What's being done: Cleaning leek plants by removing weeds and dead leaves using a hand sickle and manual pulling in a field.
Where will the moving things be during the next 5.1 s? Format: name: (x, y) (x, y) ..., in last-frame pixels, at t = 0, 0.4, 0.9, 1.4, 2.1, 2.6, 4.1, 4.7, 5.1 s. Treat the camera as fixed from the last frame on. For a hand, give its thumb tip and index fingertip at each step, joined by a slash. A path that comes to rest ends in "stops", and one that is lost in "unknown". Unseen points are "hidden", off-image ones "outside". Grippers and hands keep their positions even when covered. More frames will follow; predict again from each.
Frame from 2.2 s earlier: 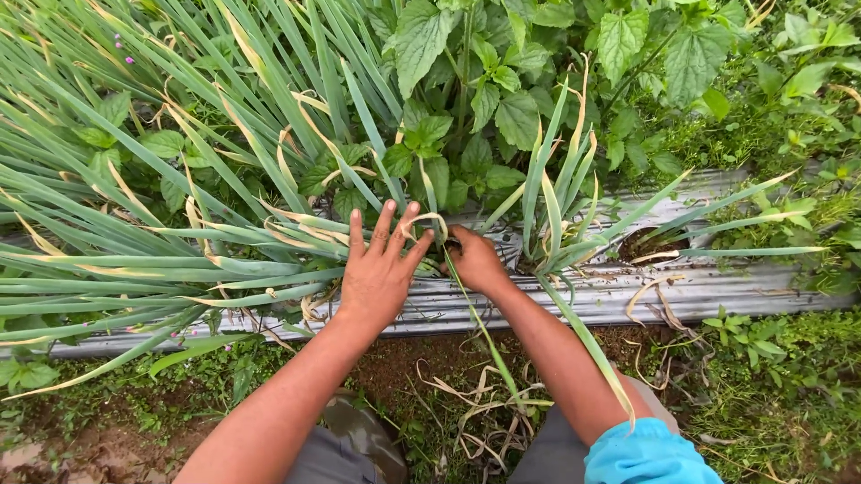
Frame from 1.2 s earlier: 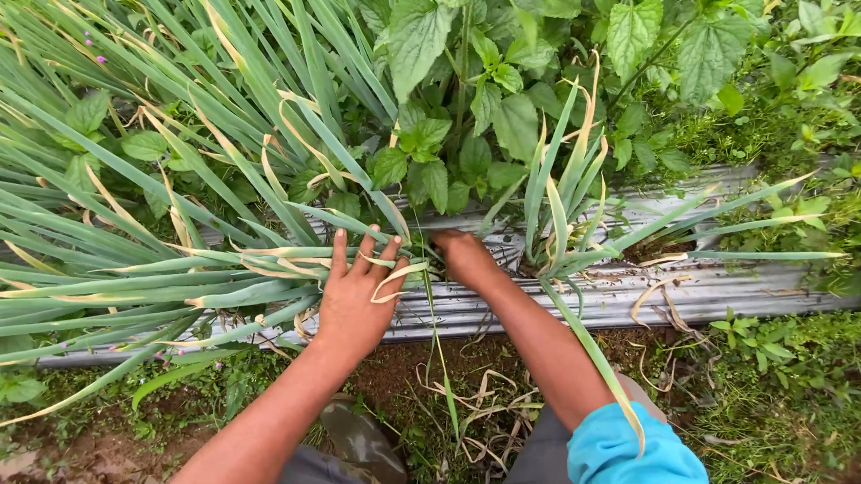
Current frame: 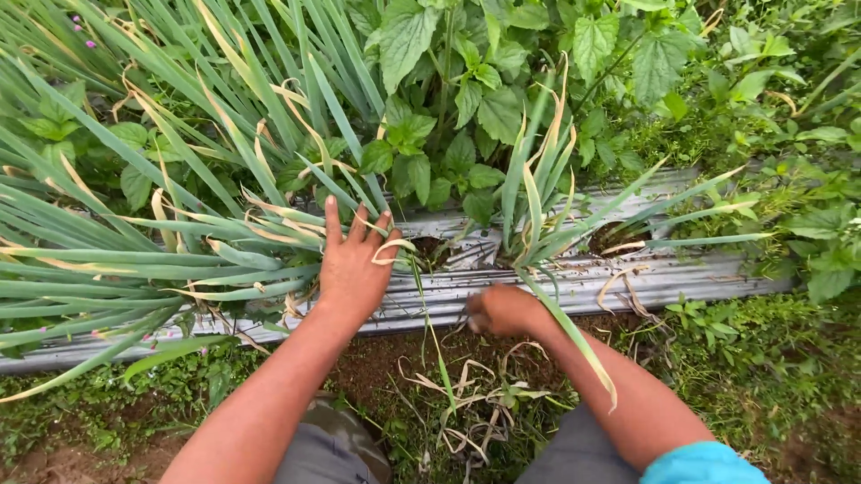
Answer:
long green grass weed: (435, 342) (435, 342) (435, 342) (435, 342) (435, 342) (421, 302) hidden hidden hidden
left hand: (385, 258)/(395, 236) (386, 257)/(394, 238) (383, 249)/(394, 230) (385, 247)/(394, 229) (391, 262)/(397, 247) (390, 295)/(402, 250) (382, 334)/(390, 304) (395, 289)/(368, 261) (425, 288)/(384, 235)
right hand: (470, 331)/(474, 322) (442, 268)/(441, 260) (442, 267)/(446, 268) (444, 254)/(445, 260) (438, 236)/(436, 229) (409, 209)/(403, 214) (430, 377)/(427, 366) (418, 297)/(416, 288) (434, 288)/(433, 262)

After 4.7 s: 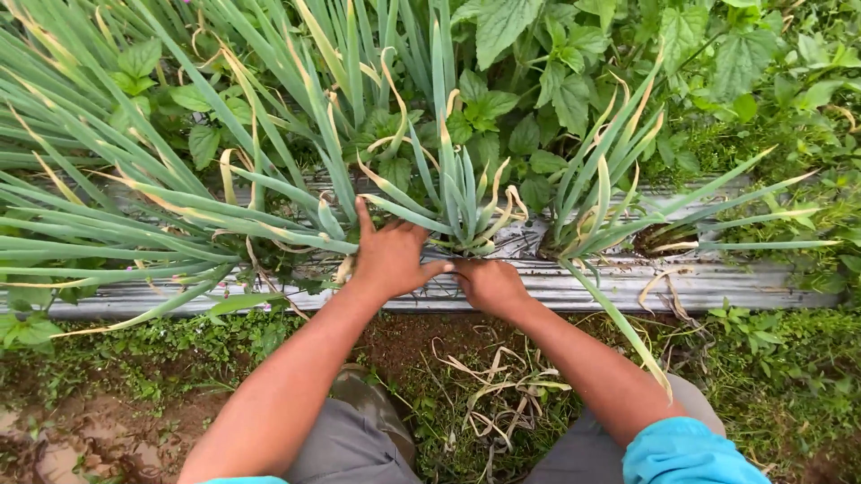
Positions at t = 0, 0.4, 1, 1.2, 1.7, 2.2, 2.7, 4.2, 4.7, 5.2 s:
left hand: (448, 268)/(421, 239) (482, 268)/(440, 215) (474, 254)/(446, 215) (453, 254)/(431, 220) (454, 261)/(440, 208) (450, 263)/(449, 242) (447, 263)/(446, 239) (356, 269)/(368, 228) (328, 256)/(347, 210) (320, 250)/(343, 209)
right hand: (459, 281)/(457, 272) (476, 274)/(476, 248) (471, 277)/(466, 252) (492, 243)/(483, 233) (472, 245)/(473, 234) (470, 249)/(458, 244) (479, 253)/(465, 246) (433, 309)/(435, 301) (391, 257)/(394, 240) (396, 248)/(400, 241)

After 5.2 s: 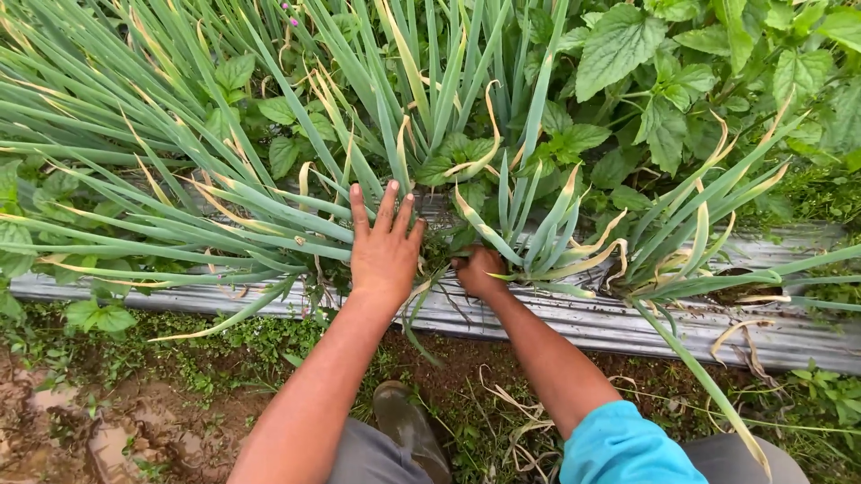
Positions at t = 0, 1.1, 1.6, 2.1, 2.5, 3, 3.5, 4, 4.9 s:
clump of thin green weeds: (437, 253) (437, 253) (437, 253) (435, 258) (432, 264) (435, 257) (446, 277) (446, 370) hidden
left hand: (393, 265)/(417, 226) (411, 261)/(424, 223) (414, 252)/(423, 218) (399, 255)/(414, 221) (392, 258)/(411, 223) (393, 258)/(412, 225) (397, 260)/(411, 228) (398, 255)/(414, 224) (396, 266)/(418, 231)
right hand: (456, 266)/(459, 258) (467, 258)/(468, 261) (474, 243)/(475, 245) (462, 267)/(462, 256) (451, 254)/(451, 249) (460, 269)/(457, 269) (486, 287)/(484, 291) (503, 360)/(512, 369) (457, 313)/(465, 270)

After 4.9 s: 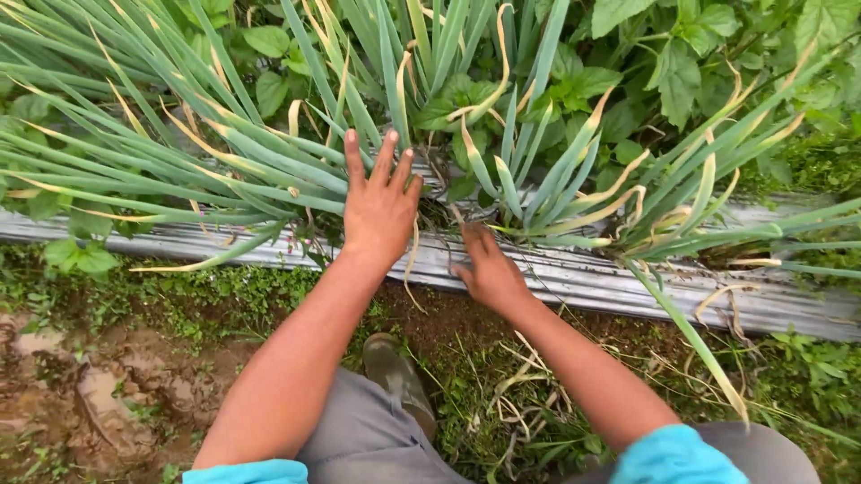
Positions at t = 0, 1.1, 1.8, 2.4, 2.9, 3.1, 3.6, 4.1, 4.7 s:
withered grey-brown leek leaf: (448, 204) (477, 320) hidden hidden hidden hidden hidden hidden hidden
left hand: (392, 217)/(416, 182) (408, 204)/(425, 179) (471, 345)/(461, 327) (385, 224)/(376, 221) (418, 185)/(388, 188) (414, 188)/(386, 187) (416, 190)/(385, 187) (417, 192)/(388, 190) (416, 200)/(390, 191)
right hand: (452, 270)/(461, 227) (543, 352)/(536, 357) (483, 291)/(483, 280) (435, 224)/(430, 214) (418, 235)/(419, 223) (416, 229)/(419, 231) (419, 239)/(419, 243) (395, 236)/(411, 231) (407, 262)/(411, 270)

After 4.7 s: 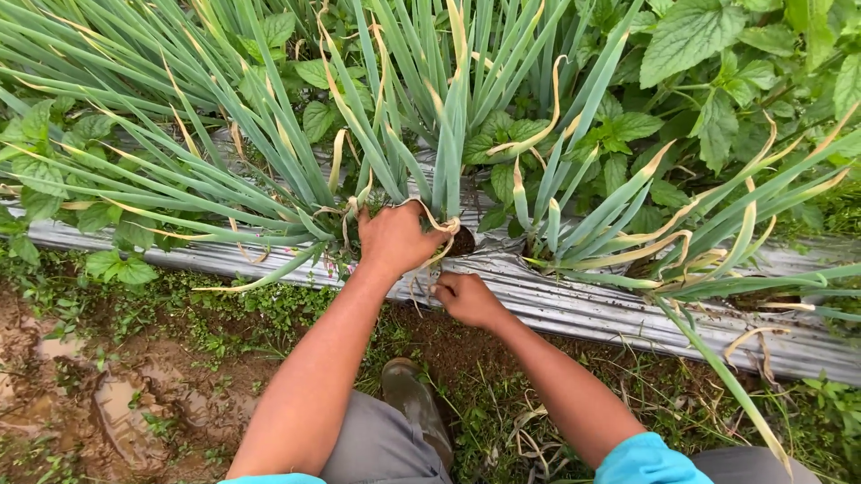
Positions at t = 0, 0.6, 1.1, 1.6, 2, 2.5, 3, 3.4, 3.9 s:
dry tan leek leaf: (414, 289) (429, 298) (417, 311) (399, 295) (416, 308) (418, 311) (420, 329) (405, 314) (411, 310)
right hand: (437, 292)/(439, 301) (444, 268)/(441, 282) (429, 277)/(433, 278) (408, 257)/(400, 272) (427, 290)/(424, 285) (436, 261)/(440, 262) (431, 285)/(427, 280) (408, 265)/(410, 265) (432, 270)/(433, 275)

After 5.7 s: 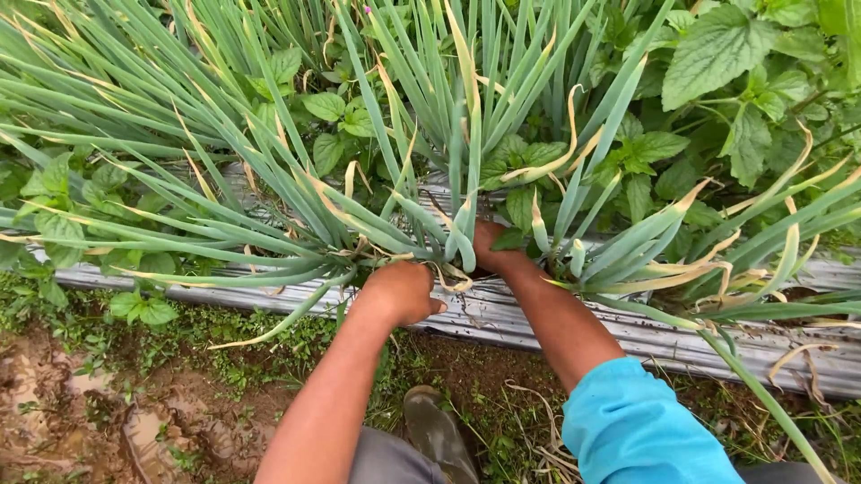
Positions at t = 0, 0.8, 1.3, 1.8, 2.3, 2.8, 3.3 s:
left hand: (440, 314)/(423, 308) (448, 315)/(422, 303) (445, 318)/(420, 302) (439, 315)/(417, 297) (449, 272)/(417, 275) (432, 257)/(414, 261) (430, 255)/(423, 255)
right hand: (471, 237)/(458, 221) (474, 245)/(462, 246) (461, 254)/(459, 248) (484, 274)/(485, 272) (475, 356)/(475, 342) (457, 282)/(465, 292) (439, 290)/(439, 267)

